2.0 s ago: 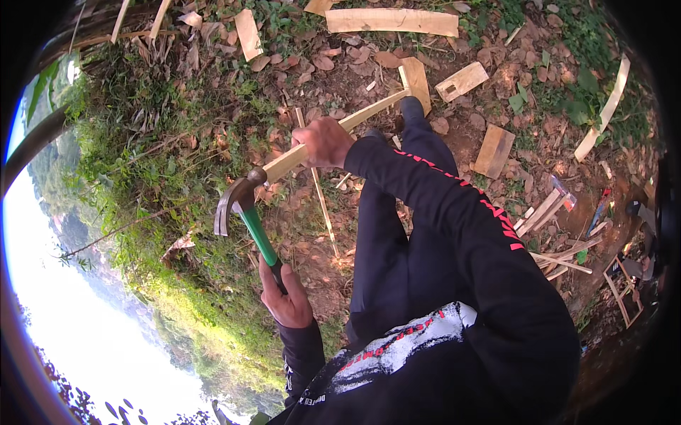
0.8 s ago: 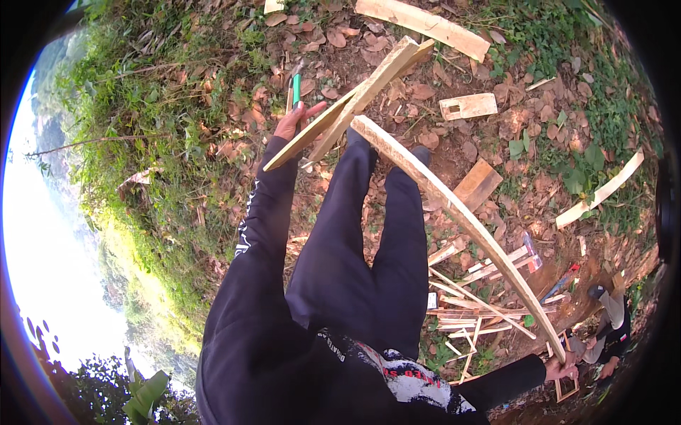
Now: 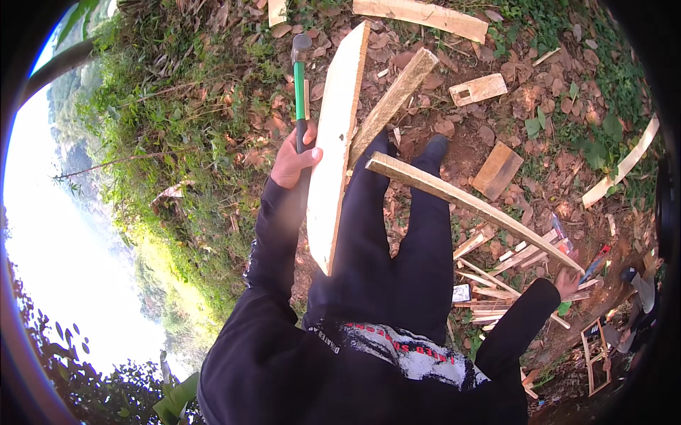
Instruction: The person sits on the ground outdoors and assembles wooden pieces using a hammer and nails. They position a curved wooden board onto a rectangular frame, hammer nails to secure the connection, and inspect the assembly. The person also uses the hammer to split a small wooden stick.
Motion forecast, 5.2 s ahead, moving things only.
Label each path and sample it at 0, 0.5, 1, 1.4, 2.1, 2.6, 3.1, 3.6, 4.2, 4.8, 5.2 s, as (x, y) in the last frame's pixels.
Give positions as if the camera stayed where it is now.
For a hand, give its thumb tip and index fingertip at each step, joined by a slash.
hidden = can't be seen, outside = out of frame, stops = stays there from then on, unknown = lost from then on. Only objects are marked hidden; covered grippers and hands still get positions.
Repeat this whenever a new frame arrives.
claw hammer with green handle: (300, 90) (187, 130) (261, 96) (278, 62) (301, 3) (250, 10) (260, 24) (314, 10) (397, 41) outside (375, 9)
plywood board nailed to a long wooden post: (356, 149) (255, 188) (335, 129) (367, 93) (374, 59) (349, 73) (366, 37) (388, 52) (387, 50) (391, 43) (372, 44)
left hand: (323, 148)/(308, 139) (213, 195)/(212, 186) (309, 159)/(307, 124) (328, 127)/(323, 117) (335, 80)/(323, 54) (277, 81)/(276, 63) (200, 88)/(210, 51) (261, 68)/(276, 32) (323, 57)/(330, 21) (299, 4)/outside (304, 27)/outside
right hand: (570, 271)/(576, 265) (514, 159)/(508, 154) (433, 166)/(427, 141) (396, 164)/(411, 147) (397, 127)/(391, 109) (389, 107)/(364, 103) (416, 68)/(420, 102) (435, 76)/(425, 96) (431, 71)/(424, 88) (429, 60)/(424, 87) (411, 55)/(407, 83)

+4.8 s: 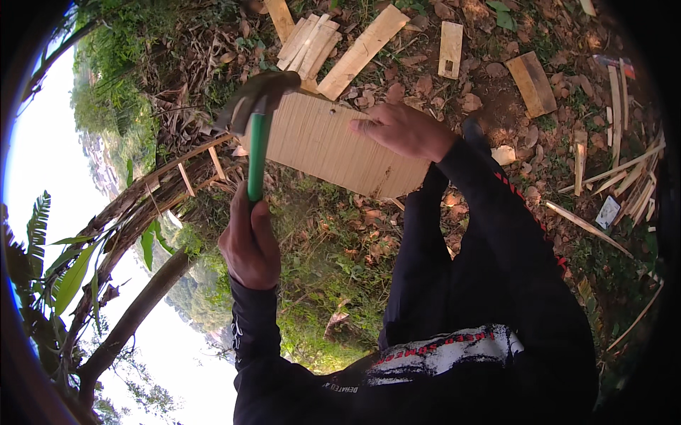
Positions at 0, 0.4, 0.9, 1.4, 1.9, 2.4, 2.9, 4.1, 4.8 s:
claw hammer with green handle: (259, 143) (292, 158) (289, 165) (257, 159) (242, 226) (218, 190) (203, 257) (231, 243) (271, 218)
plywood board nailed to a long wooden post: (332, 143) (325, 157) (330, 154) (341, 149) (330, 195) (308, 224) (273, 205) (261, 199) (266, 175)
left hand: (259, 210)/(251, 188) (277, 207)/(264, 185) (288, 216)/(281, 196) (258, 208)/(255, 195) (279, 232)/(252, 218) (268, 213)/(241, 196) (232, 281)/(238, 273) (248, 286)/(237, 267) (265, 261)/(247, 241)
right hand: (355, 129)/(382, 135) (344, 140)/(372, 145) (351, 137)/(368, 140) (362, 129)/(381, 124) (339, 158)/(363, 137) (345, 209)/(370, 204) (304, 206)/(311, 207) (291, 202)/(299, 212) (303, 186)/(316, 193)

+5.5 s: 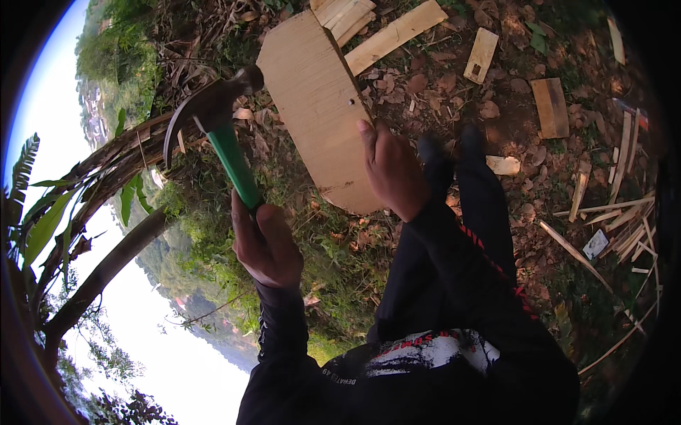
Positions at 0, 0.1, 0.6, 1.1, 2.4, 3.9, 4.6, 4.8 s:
claw hammer with green handle: (230, 157) (315, 145) (305, 127) (281, 119) (354, 101) (355, 85) (350, 81) (283, 34)
plywood board nailed to a long wooden post: (322, 115) (324, 118) (334, 114) (354, 93) (363, 96) (372, 78) (369, 75) (380, 66)
left hand: (282, 204)/(262, 178) (304, 201)/(287, 172) (306, 182)/(289, 149) (292, 174)/(297, 164) (325, 153)/(320, 148) (330, 142)/(328, 139) (313, 139)/(311, 136) (283, 116)/(287, 124)
right hand: (358, 126)/(368, 142) (363, 123)/(372, 139) (375, 112)/(388, 131) (385, 125)/(390, 105) (401, 107)/(405, 102) (416, 82)/(423, 91) (409, 111)/(415, 106) (418, 108)/(421, 104)

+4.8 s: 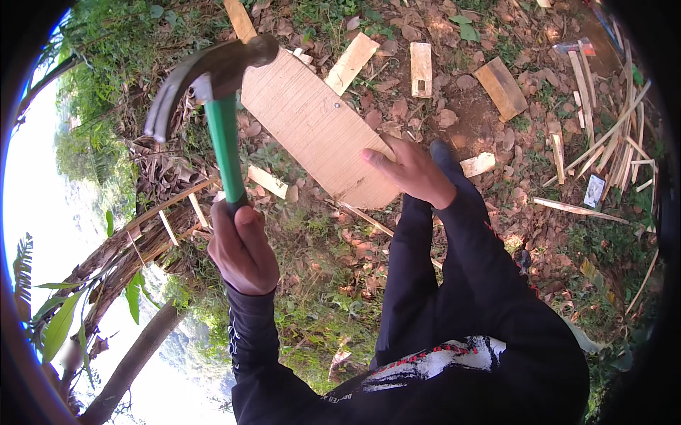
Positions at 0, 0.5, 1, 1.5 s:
claw hammer with green handle: (222, 133) (280, 140) (274, 166) (272, 160)
plywood board nailed to a long wooden post: (319, 130) (321, 135) (302, 135) (294, 134)
left hand: (243, 208)/(251, 212) (284, 196)/(287, 189) (284, 212)/(285, 203) (277, 211)/(277, 205)
right hand: (364, 157)/(369, 151) (369, 143)/(365, 121) (334, 136)/(341, 119) (341, 152)/(349, 145)

